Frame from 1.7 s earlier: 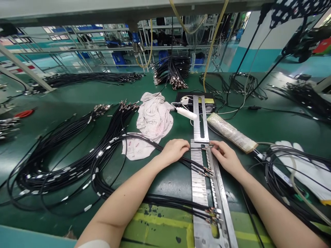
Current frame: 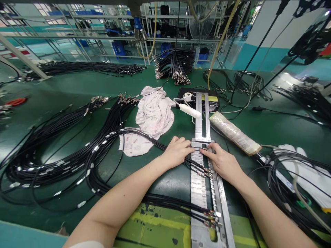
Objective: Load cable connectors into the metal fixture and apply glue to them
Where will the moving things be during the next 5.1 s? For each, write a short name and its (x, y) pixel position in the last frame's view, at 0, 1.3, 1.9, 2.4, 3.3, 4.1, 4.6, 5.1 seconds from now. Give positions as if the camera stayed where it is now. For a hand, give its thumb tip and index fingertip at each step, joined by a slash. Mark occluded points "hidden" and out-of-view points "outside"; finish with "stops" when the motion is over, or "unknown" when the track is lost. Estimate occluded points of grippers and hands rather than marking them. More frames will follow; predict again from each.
left hand: (187, 149)/(194, 150) (182, 147)/(183, 151) (186, 147)/(185, 151) (186, 148)/(185, 152) (187, 154)/(192, 153) (188, 152)/(186, 154) (188, 152)/(186, 155) (187, 154)/(190, 156)
right hand: (213, 156)/(200, 150) (218, 152)/(209, 146) (216, 153)/(207, 149) (216, 154)/(206, 149) (211, 156)/(200, 154) (218, 150)/(210, 148) (218, 151)/(210, 149) (213, 160)/(200, 158)

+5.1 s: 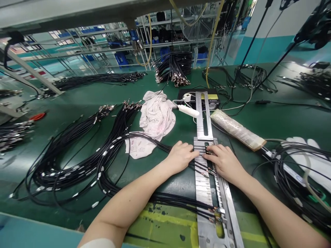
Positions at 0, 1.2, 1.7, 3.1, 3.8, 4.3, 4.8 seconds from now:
left hand: (189, 153)/(193, 155) (191, 158)/(190, 160) (190, 155)/(189, 159) (193, 156)/(193, 159) (193, 162)/(193, 163) (193, 156)/(190, 157) (192, 156)/(189, 161)
right hand: (216, 158)/(202, 156) (215, 154)/(204, 153) (221, 150)/(210, 147) (215, 157)/(202, 158) (217, 159)/(202, 159) (223, 158)/(215, 157) (223, 160)/(213, 158)

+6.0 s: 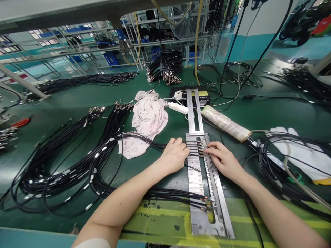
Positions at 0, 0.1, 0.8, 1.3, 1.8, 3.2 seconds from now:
left hand: (184, 152)/(183, 156) (184, 152)/(183, 155) (183, 158)/(185, 160) (181, 159)/(182, 160) (187, 154)/(185, 157) (182, 165)/(187, 161)

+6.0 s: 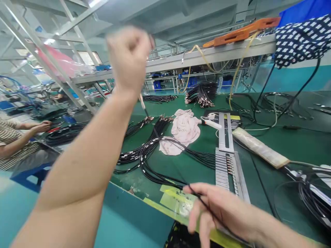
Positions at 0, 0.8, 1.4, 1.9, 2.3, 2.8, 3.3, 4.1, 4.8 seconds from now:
bunch of black cables with white labels and metal connectors: (145, 150) (145, 150) (149, 147) (154, 144) (154, 144) (151, 145) stops
left hand: (145, 49)/(156, 63) (167, 138)/(169, 135) (214, 170)/(213, 171) (216, 167)/(214, 171) (215, 170)/(214, 173) (213, 171)/(216, 174) (212, 174)/(216, 173) (213, 176)/(219, 173) (210, 179)/(209, 184)
right hand: (206, 188)/(184, 194) (227, 195)/(218, 193) (245, 168)/(240, 169) (244, 172)/(239, 173) (244, 173)/(237, 174) (240, 179)/(226, 176) (238, 180)/(226, 176) (241, 181)/(224, 175) (245, 174)/(234, 167)

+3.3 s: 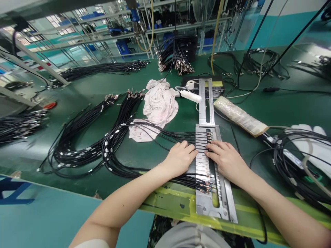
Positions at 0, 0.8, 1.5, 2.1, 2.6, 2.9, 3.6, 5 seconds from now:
left hand: (191, 156)/(196, 153) (192, 158)/(199, 152) (189, 164)/(188, 169) (192, 154)/(189, 158) (191, 158)/(197, 155) (191, 159)/(198, 155) (186, 166)/(186, 170) (192, 159)/(192, 158)
right hand: (218, 157)/(206, 155) (221, 158)/(204, 153) (226, 151)/(215, 146) (227, 156)/(212, 153) (216, 160)/(208, 157) (216, 160)/(207, 157) (231, 155)/(219, 149) (228, 162)/(214, 157)

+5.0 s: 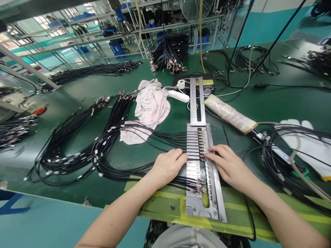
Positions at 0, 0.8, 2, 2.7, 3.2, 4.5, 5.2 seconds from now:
left hand: (182, 159)/(183, 158) (183, 155)/(180, 160) (179, 168)/(184, 161) (176, 173)/(176, 178) (181, 162)/(181, 166) (177, 168)/(188, 162) (174, 166)/(175, 171)
right hand: (217, 160)/(204, 156) (217, 158)/(206, 153) (215, 158)/(201, 158) (219, 155)/(209, 152) (217, 157)/(206, 153) (212, 166)/(198, 164) (215, 161)/(202, 157)

